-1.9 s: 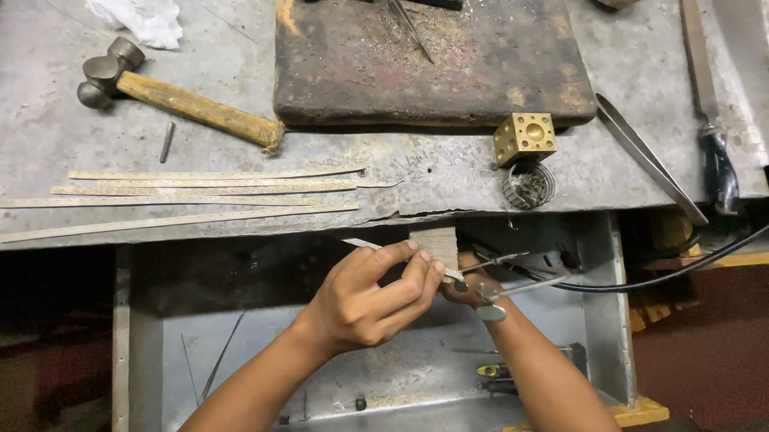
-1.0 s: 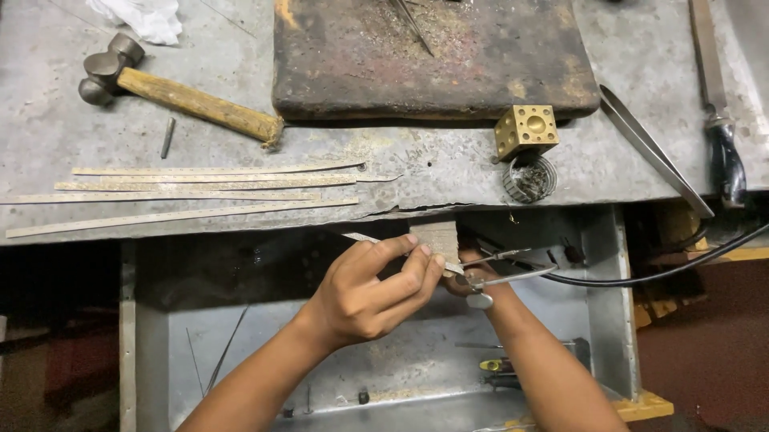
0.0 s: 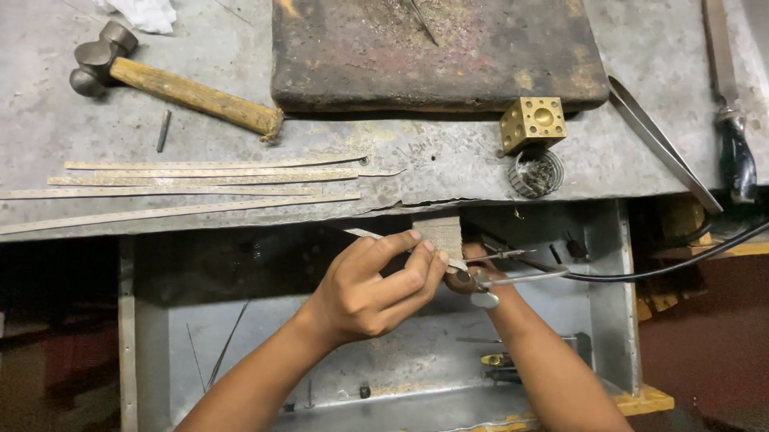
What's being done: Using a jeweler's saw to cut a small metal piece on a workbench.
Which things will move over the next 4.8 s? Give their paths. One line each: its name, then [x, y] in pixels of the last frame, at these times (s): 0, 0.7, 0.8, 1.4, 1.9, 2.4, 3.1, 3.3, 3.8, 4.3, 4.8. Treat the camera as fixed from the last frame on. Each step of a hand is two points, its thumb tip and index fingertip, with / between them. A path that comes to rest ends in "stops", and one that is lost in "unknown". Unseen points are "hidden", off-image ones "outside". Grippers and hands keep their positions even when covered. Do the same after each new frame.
jeweler's saw: [511, 276] [506, 272] [509, 276] [537, 301] [549, 290] [534, 291] [527, 289] [520, 289] [517, 282] [520, 288] [555, 282]
right hand: [439, 261]/[446, 271] [432, 262]/[442, 280] [432, 261]/[442, 280] [433, 260]/[443, 280] [438, 257]/[444, 277] [432, 260]/[434, 274] [434, 255]/[433, 268] [430, 255]/[428, 255] [435, 253]/[433, 264] [437, 249]/[443, 264] [447, 264]/[433, 261]

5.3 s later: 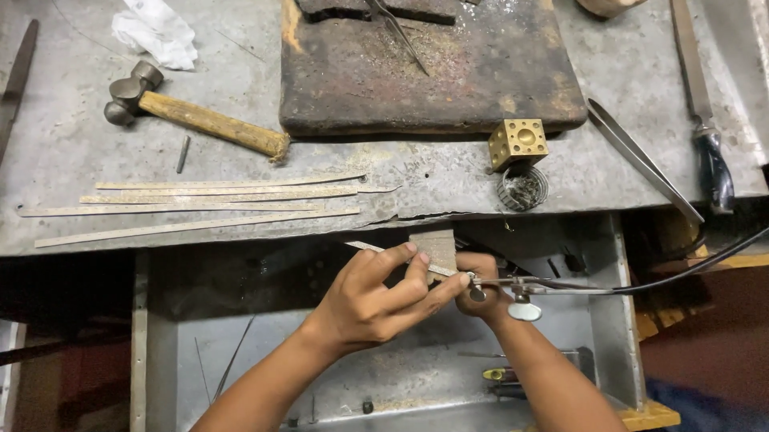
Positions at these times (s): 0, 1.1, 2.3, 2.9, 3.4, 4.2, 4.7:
jeweler's saw: [537, 289] [549, 365] outside outside outside outside [481, 336]
thin metal strip: [406, 259] [339, 281] [216, 392] outside outside [245, 354] [341, 269]
maroon hand tool with yellow tip: [507, 374] [507, 374] [507, 374] [545, 330] [515, 299] [513, 344] [506, 384]
left hand: [440, 280]/[440, 280] [391, 283]/[410, 274] [276, 369]/[321, 351] [230, 430]/[292, 411] outside/[298, 423] [320, 332]/[377, 325] [388, 279]/[421, 279]
right hand: [437, 267]/[452, 288] [469, 272]/[496, 291] [520, 375]/[520, 362] [536, 350]/[552, 337] [491, 287]/[492, 277] [515, 342]/[501, 305] [530, 345]/[521, 336]

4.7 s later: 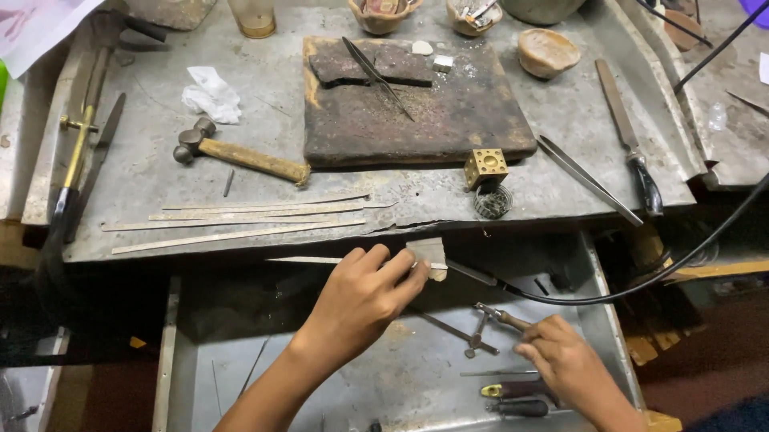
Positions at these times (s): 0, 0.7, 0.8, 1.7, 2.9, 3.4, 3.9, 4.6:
jeweler's saw: [476, 330] [496, 346] [505, 328] [496, 269] [532, 279] [508, 274] [495, 262] [491, 261]
thin metal strip: [354, 262] [397, 259] [399, 257] [399, 253] [245, 298] [364, 256] [395, 253] [404, 251]
left hand: [392, 269]/[419, 267] [420, 272]/[425, 264] [422, 271]/[426, 263] [425, 265]/[426, 256] [222, 254]/[33, 239] [422, 265]/[419, 261] [424, 267]/[426, 259] [422, 263]/[426, 251]
right hand: [525, 351]/[516, 345] [511, 334]/[516, 336] [489, 321]/[503, 332] [425, 305]/[449, 315] [444, 299]/[470, 313] [438, 295]/[460, 311] [430, 281]/[438, 297] [429, 286]/[438, 301]

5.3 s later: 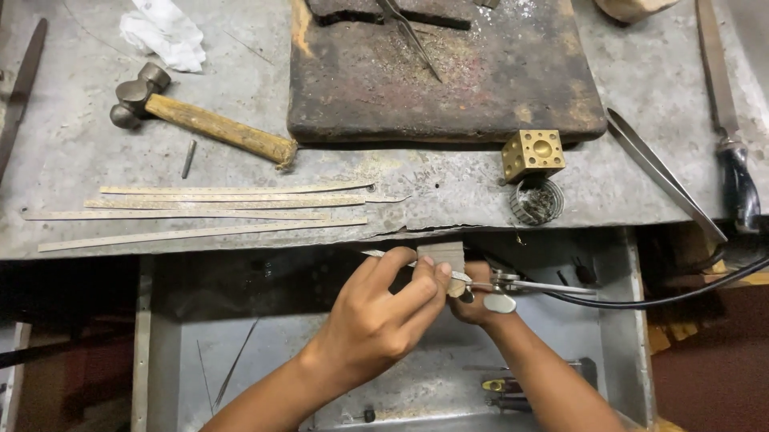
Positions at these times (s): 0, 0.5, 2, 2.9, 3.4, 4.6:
jeweler's saw: [519, 287] [507, 285] [505, 290] [515, 304] [510, 304] [523, 306]

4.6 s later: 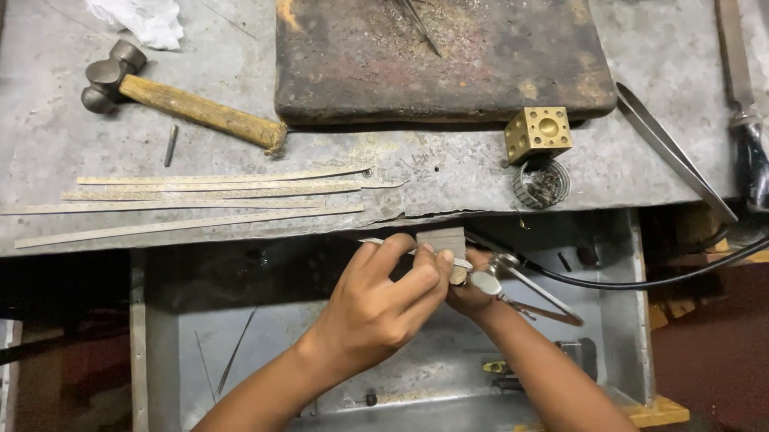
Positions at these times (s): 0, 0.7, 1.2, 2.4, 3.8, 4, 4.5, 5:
jeweler's saw: [523, 292] [518, 285] [505, 283] [577, 310] [547, 282] [533, 281] [534, 289] [525, 299]
thin metal strip: [413, 252] [411, 251] [412, 252] [413, 251] [382, 252] [400, 253] [398, 254] [391, 256]
right hand: [433, 267]/[438, 265] [433, 265]/[442, 269] [438, 258]/[447, 266] [458, 265]/[469, 280] [452, 270]/[457, 290] [446, 271]/[456, 288] [447, 264]/[448, 282] [442, 264]/[441, 268]

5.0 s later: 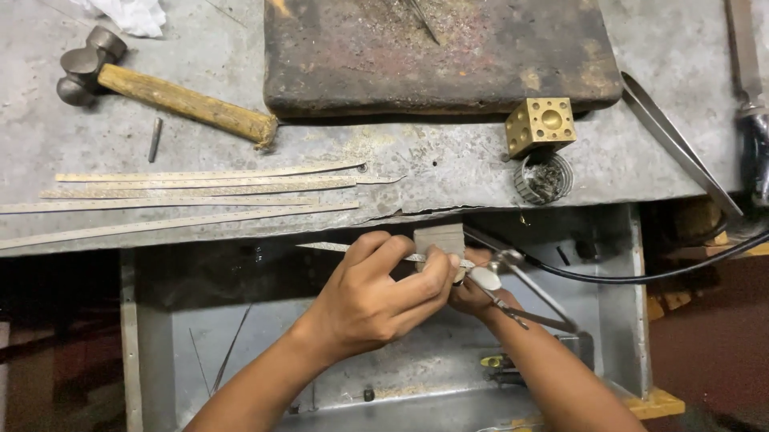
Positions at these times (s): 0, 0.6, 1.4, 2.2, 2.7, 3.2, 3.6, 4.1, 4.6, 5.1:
jeweler's saw: [523, 292] [535, 296] [501, 287] [527, 295] [582, 284] [530, 291] [533, 293] [531, 281] [526, 281] [505, 278]
thin metal strip: [384, 254] [383, 253] [369, 255] [360, 253] [354, 252] [379, 252] stops
left hand: [445, 257]/[443, 267] [444, 260]/[441, 268] [450, 261]/[438, 273] [451, 258]/[444, 266] [444, 272]/[469, 264] [450, 264]/[452, 261] [451, 264]/[451, 263] [452, 264]/[452, 261] [452, 262]/[458, 258] [453, 257]/[450, 262]
right hand: [439, 257]/[438, 261] [444, 254]/[445, 261] [446, 255]/[453, 268] [451, 258]/[463, 275] [467, 262]/[465, 270] [445, 260]/[449, 280] [444, 253]/[447, 280] [437, 256]/[443, 277] [432, 259]/[435, 270] [447, 241]/[438, 252]

